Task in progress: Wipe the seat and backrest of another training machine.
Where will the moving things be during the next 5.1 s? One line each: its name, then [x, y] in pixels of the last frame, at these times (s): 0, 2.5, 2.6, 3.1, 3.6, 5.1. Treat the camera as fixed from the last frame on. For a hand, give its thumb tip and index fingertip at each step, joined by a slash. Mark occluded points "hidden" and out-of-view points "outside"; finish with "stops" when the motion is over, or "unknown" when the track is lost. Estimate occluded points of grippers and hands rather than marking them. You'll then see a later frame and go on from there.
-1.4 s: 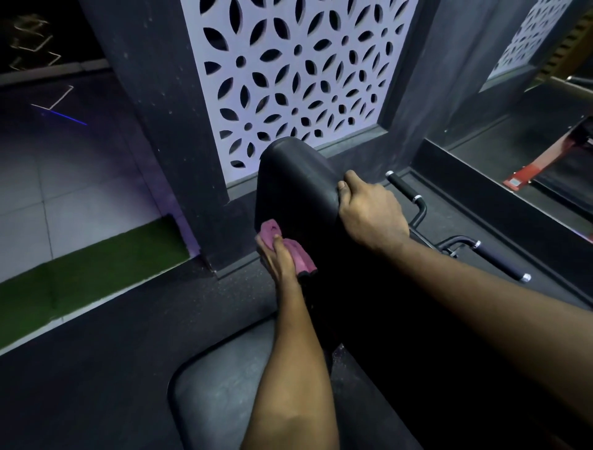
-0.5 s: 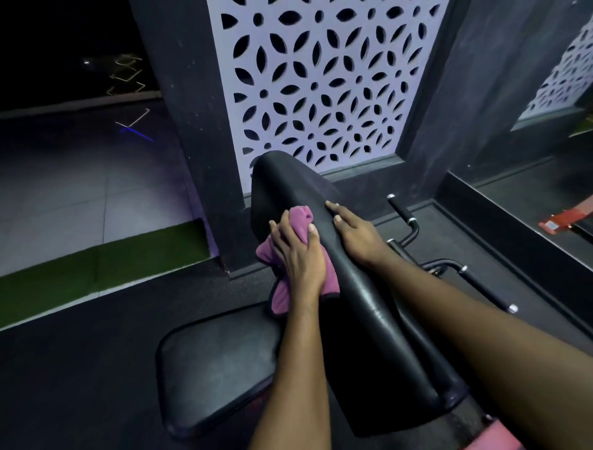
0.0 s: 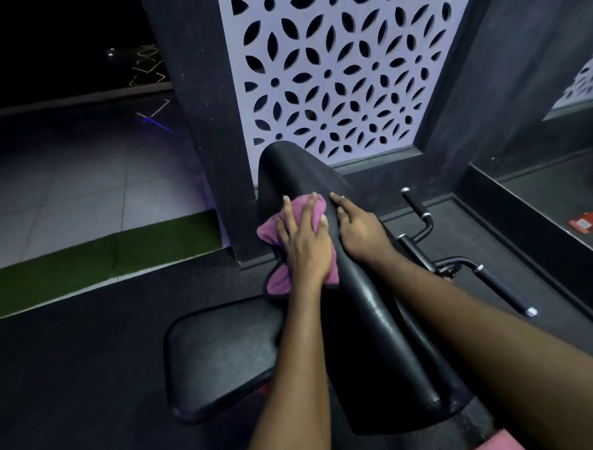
pink cleaning cloth: [298, 239] [287, 269] [282, 259] [279, 259] [343, 303] [328, 301]
left hand: [321, 216]/[314, 192] [277, 254]/[273, 257] [270, 245]/[265, 247] [284, 235]/[282, 226] [329, 261]/[322, 260] [335, 280]/[320, 260]
right hand: [341, 209]/[332, 195] [339, 207]/[332, 190] [339, 208]/[332, 190] [341, 203]/[345, 211] [389, 272]/[369, 252] [389, 273]/[368, 250]

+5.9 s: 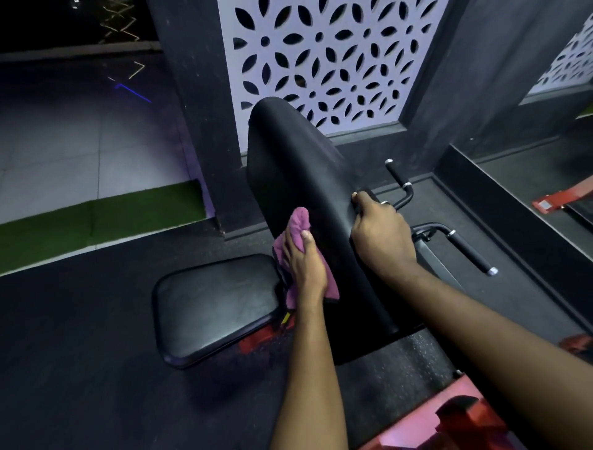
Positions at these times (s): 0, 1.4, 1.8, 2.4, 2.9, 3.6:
pink cleaning cloth: [302, 252] [311, 286] [357, 287] [345, 266] [357, 287] [343, 277]
left hand: [304, 232]/[293, 220] [301, 276]/[286, 271] [335, 258]/[321, 247] [371, 234]/[365, 214] [392, 255]/[389, 238] [357, 247]/[346, 221]
right hand: [366, 215]/[356, 205] [369, 208]/[364, 206] [409, 257]/[392, 241] [413, 260]/[392, 242] [417, 265]/[394, 243] [418, 263]/[393, 243]

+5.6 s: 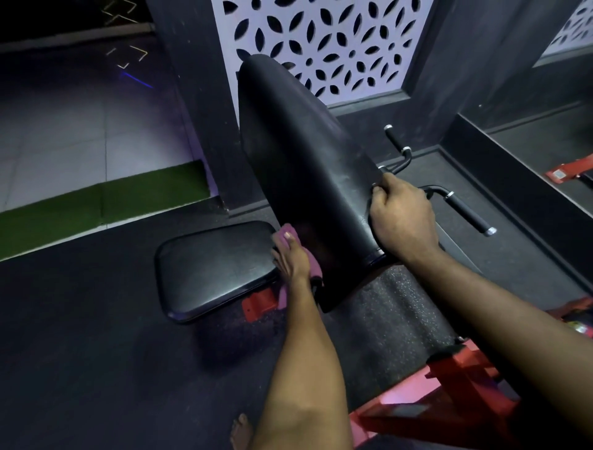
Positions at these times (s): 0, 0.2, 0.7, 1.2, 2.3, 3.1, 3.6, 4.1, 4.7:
pink cleaning cloth: [299, 260] [293, 249] [295, 263] [253, 296] [396, 305] [382, 265] [360, 283] [341, 299] [308, 311]
left hand: [283, 232]/[270, 233] [285, 215]/[286, 211] [277, 204]/[296, 207] [215, 265]/[224, 215] [403, 209]/[395, 217] [409, 212]/[403, 219] [409, 214]/[402, 220] [410, 219]/[402, 222] [408, 221]/[397, 221]
right hand: [382, 186]/[381, 198] [383, 187]/[380, 199] [327, 242]/[309, 192] [269, 232]/[282, 250] [415, 310]/[432, 307] [349, 287]/[417, 256] [340, 299]/[400, 275] [333, 311]/[386, 293] [301, 324]/[330, 320]

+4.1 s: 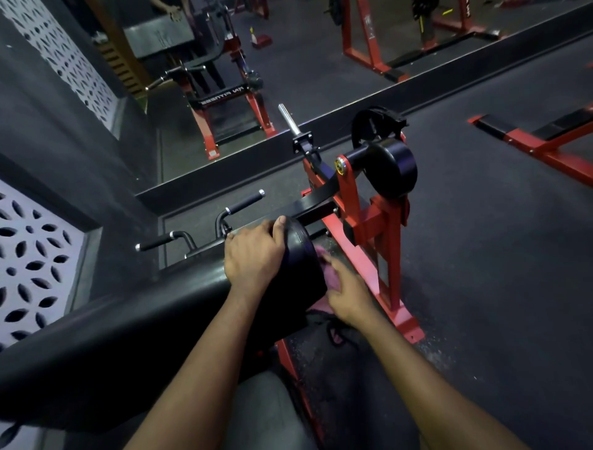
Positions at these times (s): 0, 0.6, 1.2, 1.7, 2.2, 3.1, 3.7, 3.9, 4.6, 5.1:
pink cleaning cloth: [326, 288] [330, 327] [318, 334] [308, 330] [280, 354] [282, 351] [229, 384] [196, 399] [142, 431] outside
left hand: [281, 217]/[273, 229] [284, 217]/[273, 231] [244, 257]/[242, 251] [231, 296]/[226, 250] [231, 295]/[224, 251] [215, 304]/[209, 260] [101, 360]/[101, 304] [101, 359]/[99, 306] [37, 389]/[38, 334] [17, 387]/[19, 342]
right hand: [336, 295]/[322, 252] [342, 334]/[336, 307] [324, 345]/[333, 315] [305, 336]/[318, 314] [283, 355]/[283, 340] [289, 339]/[287, 334] [229, 375]/[233, 365] [198, 389]/[199, 376] [152, 429]/[163, 404] outside

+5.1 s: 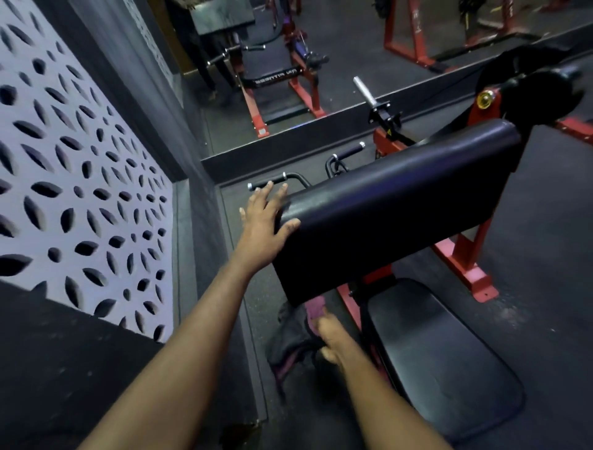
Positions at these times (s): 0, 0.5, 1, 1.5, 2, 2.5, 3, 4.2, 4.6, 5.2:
pink cleaning cloth: [301, 329] [283, 347] [213, 289] [270, 277] [269, 270] [255, 251] [266, 273] [294, 308] [421, 293] [347, 198]
left hand: [297, 221]/[285, 190] [263, 337]/[262, 312] [233, 263]/[236, 264] [247, 238]/[255, 234] [242, 235]/[246, 231] [261, 254]/[250, 244] [273, 288]/[267, 269] [263, 268]/[261, 268] [403, 233]/[402, 230] [333, 161]/[301, 161]
right hand: [309, 314]/[299, 318] [299, 326]/[278, 314] [292, 209]/[289, 190] [294, 209]/[289, 196] [293, 209]/[290, 195] [294, 209]/[293, 195] [294, 208]/[294, 193] [330, 219]/[320, 199] [420, 233]/[425, 225] [384, 137]/[374, 137]

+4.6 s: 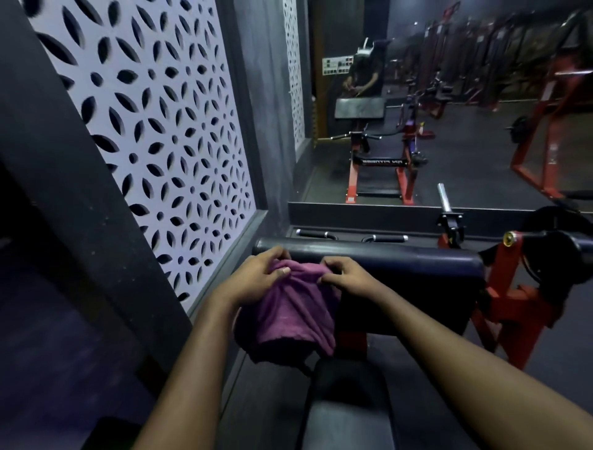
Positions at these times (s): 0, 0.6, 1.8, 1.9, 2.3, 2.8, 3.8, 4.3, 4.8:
pink cleaning cloth: [289, 311] [307, 250] [388, 257] [418, 262] [432, 261] [449, 265] [449, 269] [457, 255] [449, 249]
left hand: [290, 268]/[290, 266] [303, 223]/[289, 216] [425, 236]/[403, 239] [451, 241]/[438, 238] [371, 235]/[363, 239] [360, 249]/[343, 246] [355, 239]/[339, 242] stops
right hand: [316, 282]/[321, 279] [345, 223]/[345, 222] [454, 235]/[442, 231] [461, 231]/[449, 227] [394, 259]/[400, 240] [427, 236]/[427, 243] [426, 239]/[417, 245] [442, 237]/[416, 241] [436, 236]/[410, 242]

